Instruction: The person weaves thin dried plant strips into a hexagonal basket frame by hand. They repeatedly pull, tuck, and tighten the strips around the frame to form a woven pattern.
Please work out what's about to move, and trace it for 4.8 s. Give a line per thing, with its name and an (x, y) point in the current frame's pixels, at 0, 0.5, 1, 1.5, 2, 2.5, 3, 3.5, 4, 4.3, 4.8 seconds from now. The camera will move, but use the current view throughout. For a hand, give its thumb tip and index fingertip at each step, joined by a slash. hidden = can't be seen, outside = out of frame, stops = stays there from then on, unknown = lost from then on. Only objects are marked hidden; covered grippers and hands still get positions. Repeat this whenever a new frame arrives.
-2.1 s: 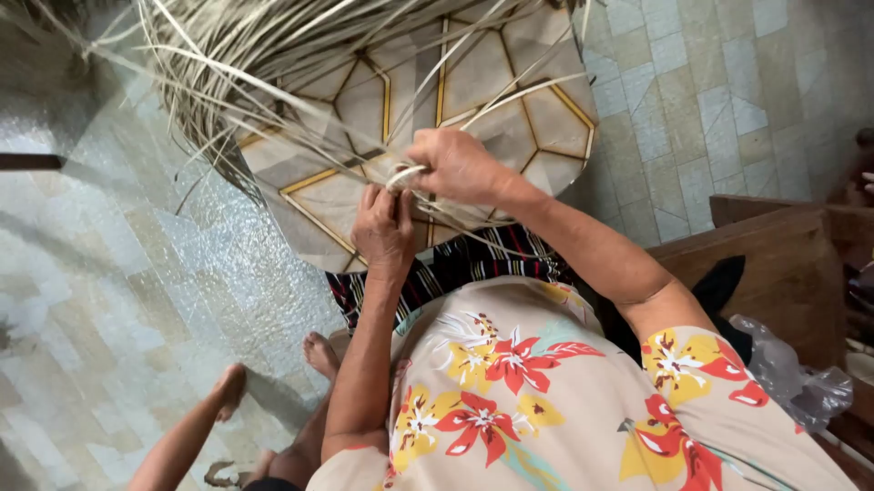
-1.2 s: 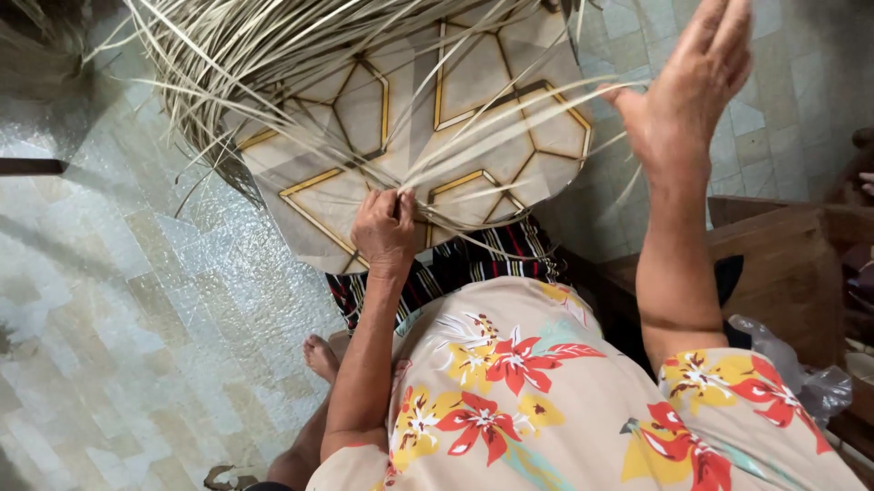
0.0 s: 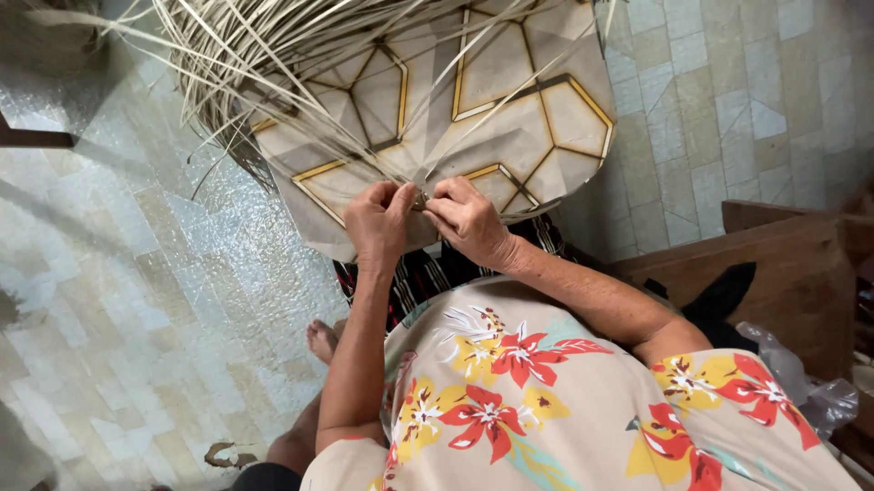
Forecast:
woven piece of dried plant strips: (418, 199) (414, 197) (420, 196) (426, 195) (433, 194) (441, 215) (429, 187) (425, 184) (424, 174) (421, 177) (416, 181)
left hand: (412, 185)/(405, 191) (411, 185)/(406, 192) (416, 198)/(410, 196) (422, 196)/(421, 196) (421, 190)/(420, 190) (383, 99)/(386, 131) (411, 200)/(408, 191) (427, 184)/(421, 182) (426, 174)/(413, 181) stops
right hand: (424, 210)/(426, 207) (422, 215)/(412, 218) (427, 199)/(420, 199) (583, 79)/(723, 20) (436, 205)/(438, 220) (447, 222)/(454, 233) (437, 195)/(442, 211) (436, 198)/(442, 206) (433, 190)/(441, 189) (387, 50)/(390, 54) (385, 23)/(402, 34)

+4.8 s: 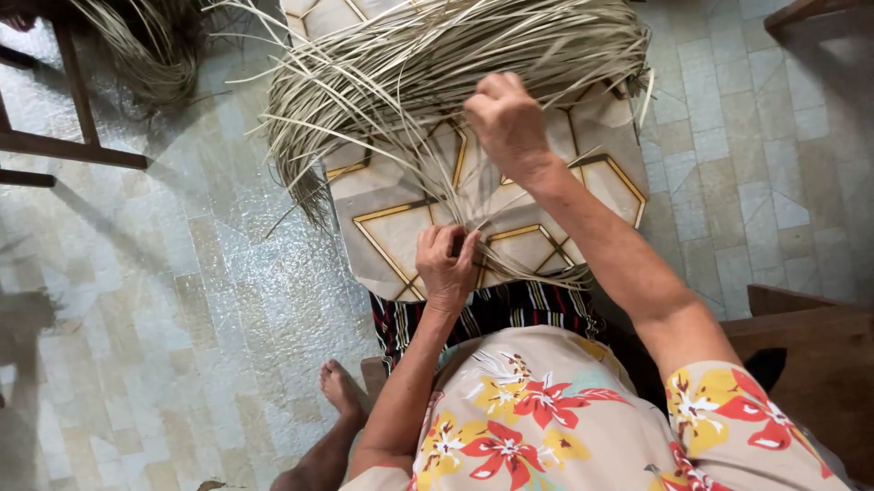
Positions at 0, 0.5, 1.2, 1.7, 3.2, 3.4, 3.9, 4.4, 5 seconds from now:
single dried plant strip: (475, 109) (474, 121) (446, 244) (466, 235) (520, 202) (536, 191) hidden hidden hidden
left hand: (477, 232)/(463, 234) (464, 244)/(468, 234) (346, 184)/(353, 185) (315, 155)/(313, 158) (436, 265)/(435, 270) (425, 266)/(425, 272) (460, 246)/(460, 245) stops
right hand: (463, 103)/(475, 113) (494, 174)/(498, 183) (532, 303)/(548, 311) (618, 316)/(612, 305) (610, 139)/(609, 144) (656, 133)/(656, 122) (475, 259)/(477, 257) (474, 259)/(478, 256) (473, 241)/(461, 241)

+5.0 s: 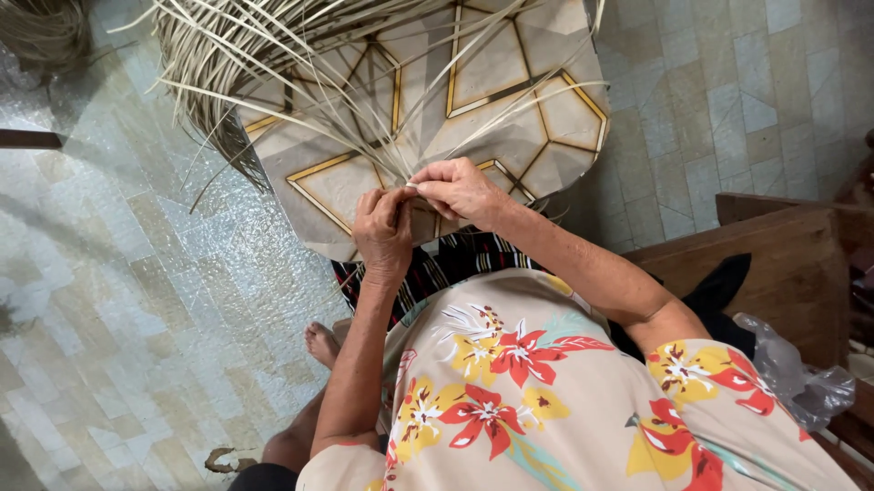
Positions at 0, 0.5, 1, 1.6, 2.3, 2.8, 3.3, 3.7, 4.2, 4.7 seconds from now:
right hand: (421, 187)/(408, 189) (410, 176)/(419, 175) (400, 183)/(396, 186) (418, 215)/(424, 218) (425, 190)/(434, 193) (429, 201)/(431, 202) (425, 181)/(411, 179) (412, 178)/(421, 173) (398, 180)/(404, 179) (418, 206)/(424, 200)

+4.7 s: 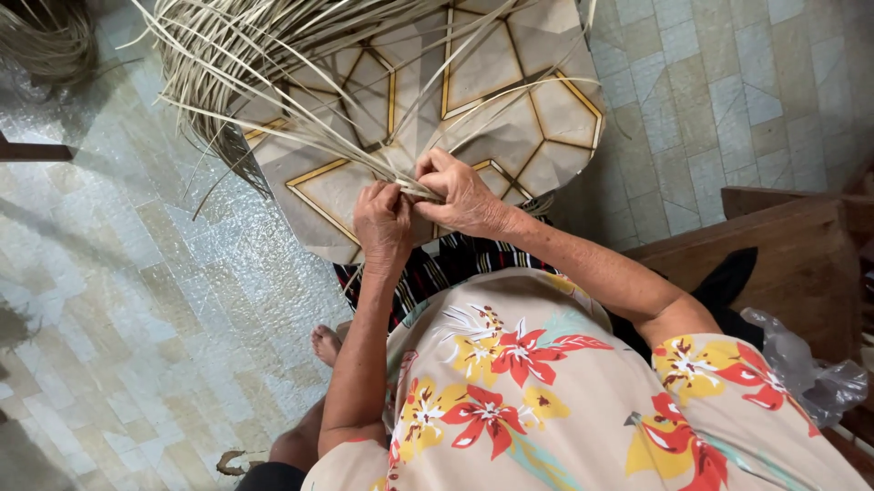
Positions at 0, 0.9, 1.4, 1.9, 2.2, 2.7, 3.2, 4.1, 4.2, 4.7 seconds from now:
woven piece of dried plant strips: (408, 191) (410, 193) (412, 195) (406, 195) (407, 197) (404, 197) (406, 197) (413, 205) (426, 209) (432, 190)
left hand: (403, 194)/(402, 198) (402, 190)/(404, 186) (314, 122)/(322, 123) (395, 193)/(393, 199) (403, 187)/(394, 193) (396, 191)/(395, 193) (405, 193)/(400, 194) (451, 209)/(381, 165) (409, 169)/(372, 141) (217, 64)/(96, 78)
right hand: (415, 207)/(421, 202) (423, 222)/(413, 179) (419, 208)/(413, 200) (417, 203)/(409, 196) (417, 203)/(412, 198) (421, 208)/(411, 207) (601, 101)/(698, 48) (429, 214)/(432, 225) (429, 221)/(439, 228) (433, 197)/(441, 212)

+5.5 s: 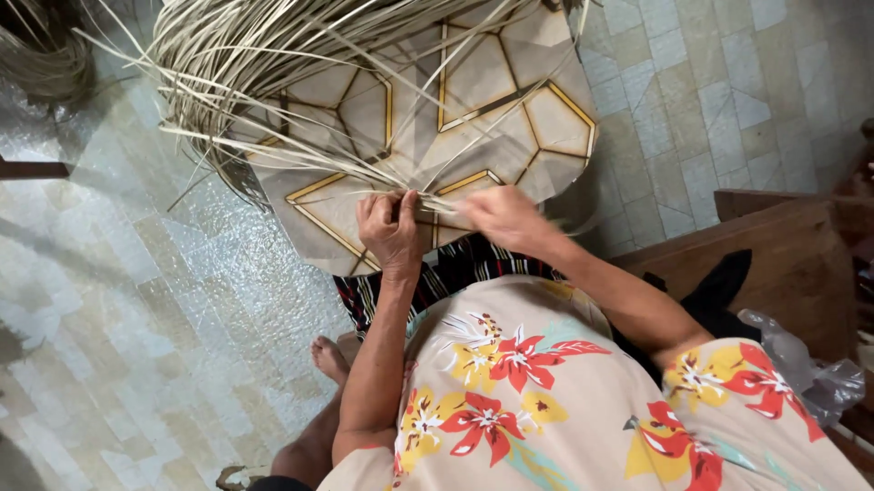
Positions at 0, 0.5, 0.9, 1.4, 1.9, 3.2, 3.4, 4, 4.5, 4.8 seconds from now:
woven piece of dried plant strips: (422, 202) (418, 199) (402, 193) (404, 202) stops
single dried plant strip: hidden hidden (371, 56) (485, 139) (380, 217) (381, 122) (381, 122) (475, 168) hidden hidden
left hand: (416, 191)/(404, 202) (416, 189)/(402, 204) (398, 196)/(396, 199) (367, 213)/(380, 222) (361, 222)/(387, 211) (229, 117)/(111, 111) (406, 177)/(410, 167) (380, 224)/(380, 226) (404, 205)/(401, 204) (403, 199)/(400, 198)
right hand: (459, 205)/(471, 223) (523, 107)/(523, 105) (386, 79)/(387, 80) outside (376, 278)/(392, 275) (531, 198)/(530, 196) (439, 191)/(445, 192) (558, 47)/(558, 44) (433, 213)/(424, 210) (428, 215)/(421, 210)

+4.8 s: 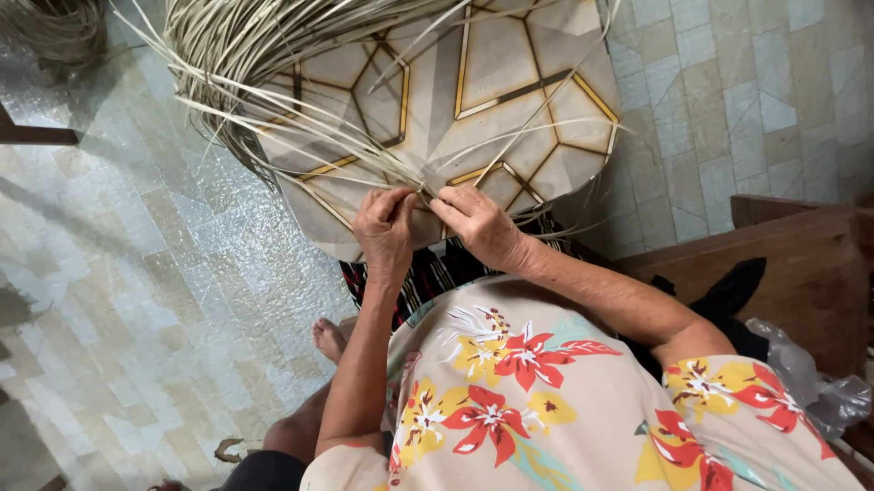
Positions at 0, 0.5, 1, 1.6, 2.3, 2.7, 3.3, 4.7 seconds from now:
woven piece of dried plant strips: (422, 195) (411, 190) (405, 191) (409, 193) (417, 194) (409, 194) (407, 186) (415, 184)
right hand: (439, 211)/(432, 204) (408, 185)/(406, 185) (398, 183)/(401, 183) (407, 216)/(415, 214) (427, 209)/(426, 205) (414, 191)/(401, 192) (405, 179)/(404, 181) (425, 194)/(429, 196)

